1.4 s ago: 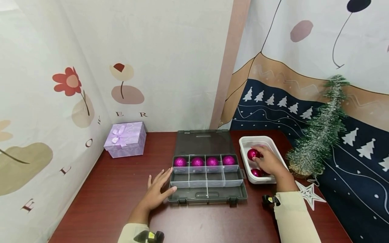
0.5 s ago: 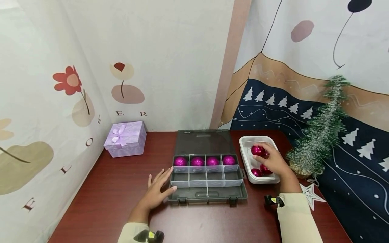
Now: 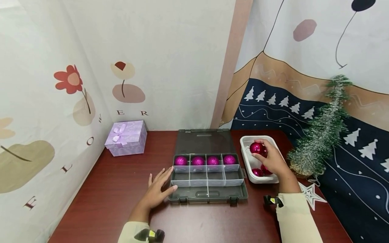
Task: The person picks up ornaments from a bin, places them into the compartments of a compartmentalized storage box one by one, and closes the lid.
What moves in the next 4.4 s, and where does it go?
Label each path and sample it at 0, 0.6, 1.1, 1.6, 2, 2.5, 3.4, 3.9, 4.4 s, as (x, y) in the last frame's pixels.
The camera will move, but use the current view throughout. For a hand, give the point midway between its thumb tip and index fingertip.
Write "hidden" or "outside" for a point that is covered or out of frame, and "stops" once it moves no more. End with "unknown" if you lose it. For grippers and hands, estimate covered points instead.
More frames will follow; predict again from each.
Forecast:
shiny magenta ball ornament: (255, 148) (244, 147) (230, 149) (209, 157) (198, 160) (189, 165) (182, 173) (180, 175) (180, 175)
right hand: (249, 148) (237, 147) (222, 148) (202, 156) (192, 160) (181, 165) (174, 172) (179, 170) (199, 162)

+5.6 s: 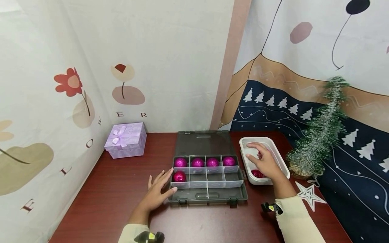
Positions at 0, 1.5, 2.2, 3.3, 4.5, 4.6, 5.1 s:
shiny magenta ball ornament: (261, 155) (261, 153) (260, 154) (260, 153) (248, 149) (246, 150) (233, 152)
right hand: (242, 150) (251, 151) (251, 153) (253, 152) (242, 148) (239, 149) (226, 152)

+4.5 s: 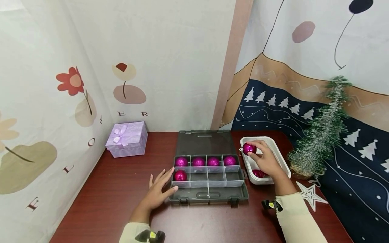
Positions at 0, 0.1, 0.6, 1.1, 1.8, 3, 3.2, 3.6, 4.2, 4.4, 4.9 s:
shiny magenta ball ornament: (249, 148) (247, 149) (234, 152) (221, 156) (205, 165) (199, 174) stops
right hand: (243, 148) (240, 149) (227, 152) (213, 156) (196, 165) (192, 174) (193, 174) (200, 169) (221, 160) (227, 158) (244, 156)

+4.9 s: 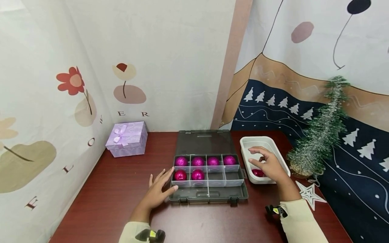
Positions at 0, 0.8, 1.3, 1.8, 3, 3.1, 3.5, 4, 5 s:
shiny magenta ball ornament: (268, 168) (268, 168) (268, 168) (266, 169) (266, 156) (265, 157) (258, 156) (246, 158) (225, 163)
right hand: (244, 155) (255, 159) (257, 164) (258, 167) (259, 156) (258, 156) (253, 155) (241, 156) (219, 163)

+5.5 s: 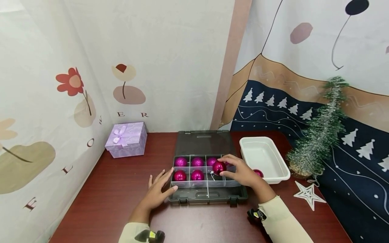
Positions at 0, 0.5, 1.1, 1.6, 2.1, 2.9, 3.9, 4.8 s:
shiny magenta ball ornament: (219, 168) (217, 171) (214, 175) stops
shiny magenta ball ornament: (258, 173) (258, 173) (258, 173) (258, 173) (258, 173) (258, 173) (258, 171) (261, 159)
right hand: (213, 168) (211, 171) (212, 172) (221, 167) (240, 159) (250, 168) (252, 169) (257, 156)

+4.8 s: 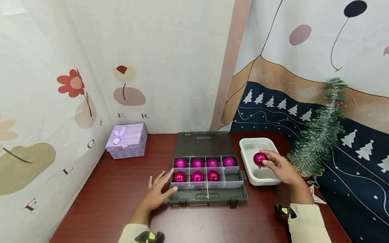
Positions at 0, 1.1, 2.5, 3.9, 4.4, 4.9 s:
shiny magenta ball ornament: (260, 159) (245, 161) (232, 173) stops
right hand: (257, 156) (240, 161) (228, 173) (220, 167) (222, 158) (224, 156)

